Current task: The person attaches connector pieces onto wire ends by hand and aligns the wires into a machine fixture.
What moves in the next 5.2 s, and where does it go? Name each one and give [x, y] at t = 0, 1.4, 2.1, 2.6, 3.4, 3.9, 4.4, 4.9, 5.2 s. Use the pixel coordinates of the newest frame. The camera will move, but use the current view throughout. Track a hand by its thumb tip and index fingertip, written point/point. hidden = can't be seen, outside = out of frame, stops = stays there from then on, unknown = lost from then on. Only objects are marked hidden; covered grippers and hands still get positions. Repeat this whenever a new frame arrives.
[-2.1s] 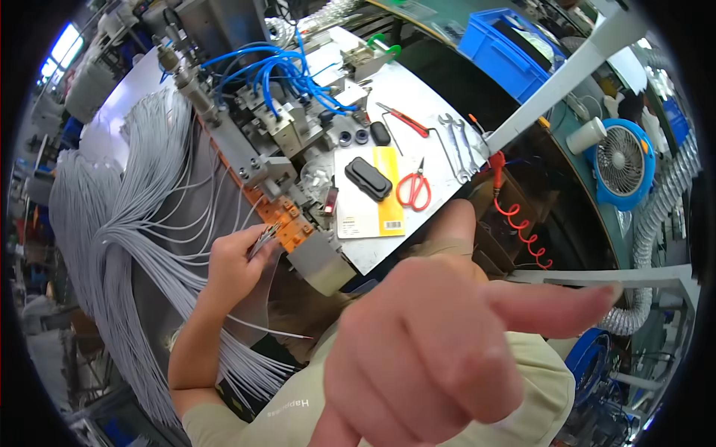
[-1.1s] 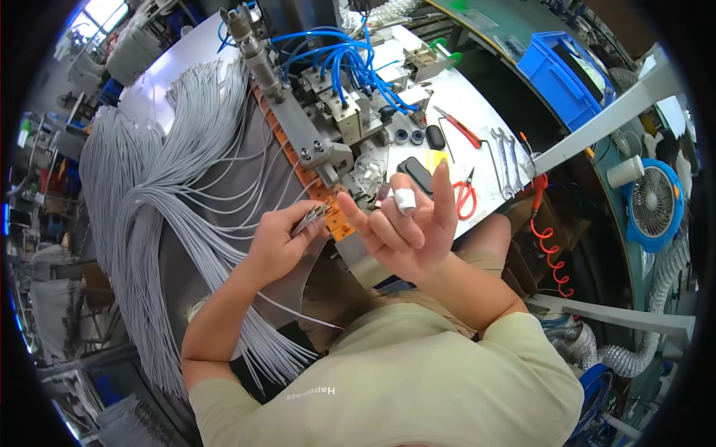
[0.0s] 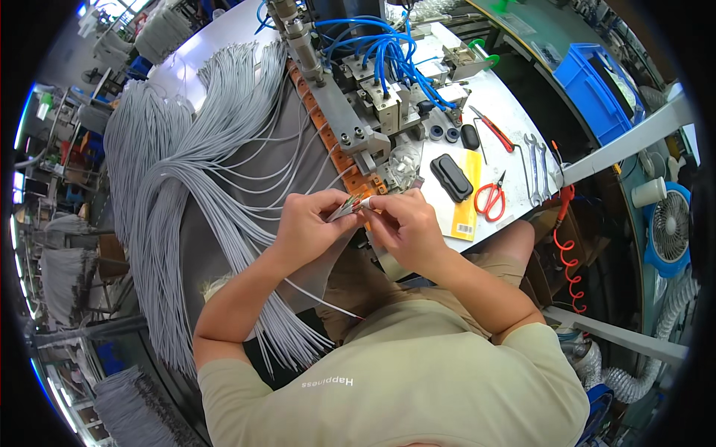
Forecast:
right hand: [372, 214]/[369, 205] [373, 192]/[380, 187] [385, 177]/[395, 183] [392, 171]/[397, 179] [371, 211]/[373, 203] [367, 212]/[376, 205] [384, 173]/[391, 179] [404, 183]/[407, 190] [373, 208]/[376, 201]

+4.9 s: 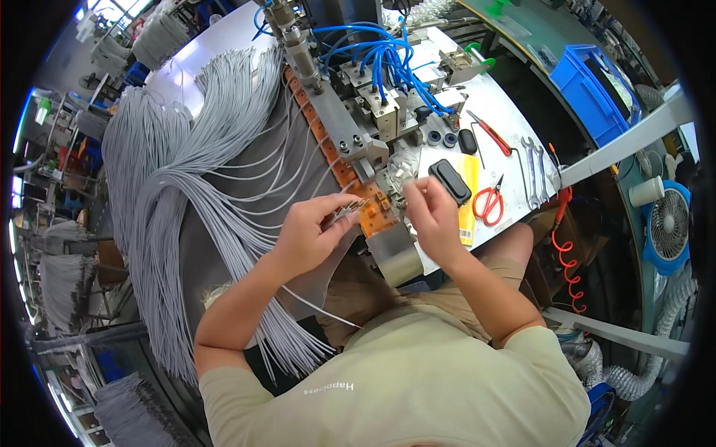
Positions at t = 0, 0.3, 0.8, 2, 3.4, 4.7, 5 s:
bunch of grey wires: [345, 210] [349, 215] [348, 218] [349, 217] [348, 216] [353, 226] [352, 219]
left hand: [350, 218]/[355, 205] [357, 222]/[358, 211] [355, 223]/[356, 207] [355, 220]/[357, 205] [356, 220]/[356, 209] [358, 239]/[367, 228] [357, 221]/[362, 207]
right hand: [403, 189]/[406, 196] [372, 215]/[375, 208] [368, 219]/[371, 213] [386, 182]/[391, 189] [365, 216]/[367, 214] [384, 184]/[391, 189] [386, 180]/[390, 187]

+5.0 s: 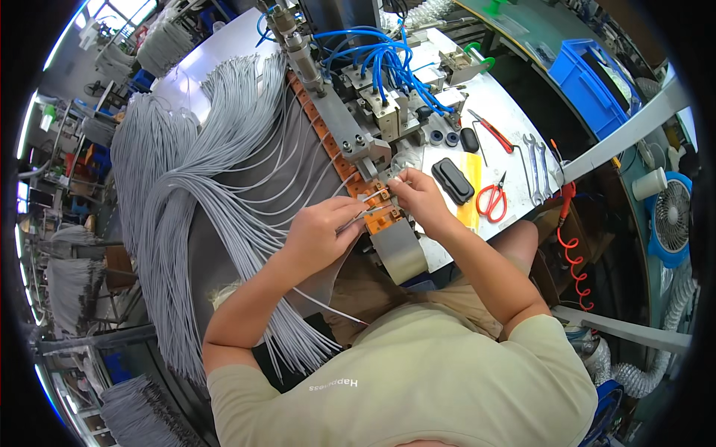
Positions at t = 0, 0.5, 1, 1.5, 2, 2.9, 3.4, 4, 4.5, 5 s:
right hand: [389, 180]/[393, 187] [372, 211]/[376, 203] [371, 213]/[373, 210] [372, 204]/[378, 200] [386, 182]/[393, 188] [371, 214]/[370, 209] [370, 214]/[371, 211] [371, 216]/[375, 207] [386, 183]/[394, 187] [395, 188]/[399, 190]

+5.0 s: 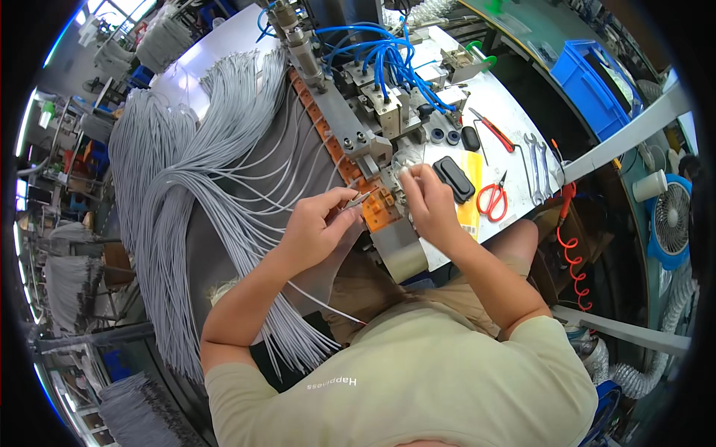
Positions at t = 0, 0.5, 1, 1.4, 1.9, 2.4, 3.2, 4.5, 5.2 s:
bunch of grey wires: [351, 203] [355, 207] [355, 211] [357, 220] [352, 205] [356, 208] [354, 211] [357, 208] [358, 199]
right hand: [396, 185]/[401, 187] [374, 216]/[378, 204] [373, 209]/[374, 205] [388, 175]/[394, 183] [405, 180]/[409, 186] [372, 217]/[377, 209] [389, 187]/[395, 186] [374, 218]/[376, 207] [388, 185]/[395, 186]

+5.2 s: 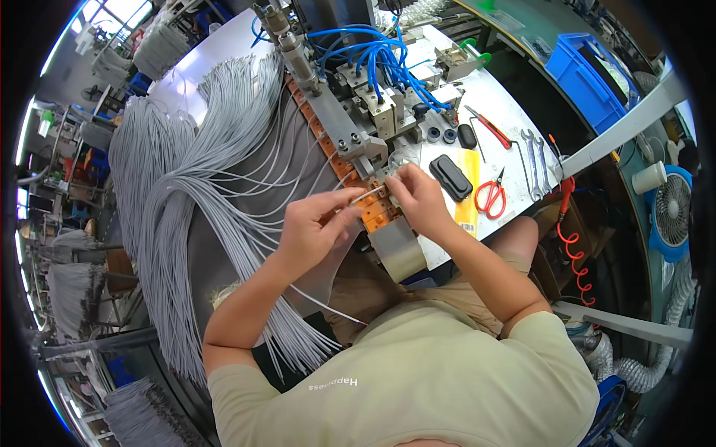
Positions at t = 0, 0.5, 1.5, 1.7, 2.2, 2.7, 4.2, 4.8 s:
bunch of grey wires: [355, 201] [350, 213] [356, 214] [360, 220] [356, 203] [358, 199] [361, 211] [360, 214]
left hand: [356, 214]/[358, 202] [357, 218]/[358, 205] [358, 219]/[357, 208] [359, 223]/[361, 218] [360, 220]/[366, 206] [359, 222]/[364, 207] [356, 225]/[359, 216] [229, 256]/[245, 249]
right hand: [384, 187]/[391, 186] [386, 176]/[389, 182] [372, 219]/[373, 208] [376, 223]/[375, 212] [386, 180]/[394, 183] [384, 176]/[389, 183] [371, 213]/[378, 208] [385, 194]/[398, 193]

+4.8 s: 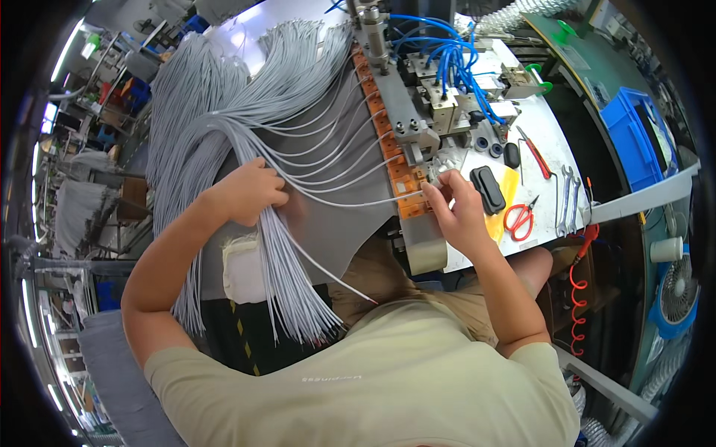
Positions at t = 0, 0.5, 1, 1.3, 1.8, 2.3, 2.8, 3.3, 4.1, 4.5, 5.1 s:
bunch of grey wires: [397, 199] [397, 184] [407, 181] hidden hidden hidden hidden hidden hidden hidden hidden
bunch of grey wires: [308, 313] [334, 291] [388, 198] [387, 183] [385, 184] [387, 192] [382, 192] [390, 204] [384, 188] [385, 192] [387, 211]
left hand: [255, 206]/[272, 203] [316, 241]/[322, 237] [393, 224]/[396, 221] [394, 197]/[396, 193] [394, 198]/[395, 195] [395, 205]/[396, 199] [386, 195]/[391, 178] [393, 205]/[396, 193] [393, 198]/[395, 189] [395, 205]/[397, 200] [386, 222]/[391, 214]
right hand: [426, 186]/[439, 190] [422, 173]/[431, 181] [421, 170]/[426, 180] [441, 169]/[443, 179] [409, 196]/[417, 190] [402, 202]/[407, 199] [423, 175]/[432, 177] [426, 172]/[429, 179] [406, 201]/[409, 194] [407, 204]/[413, 198] [425, 172]/[430, 179]

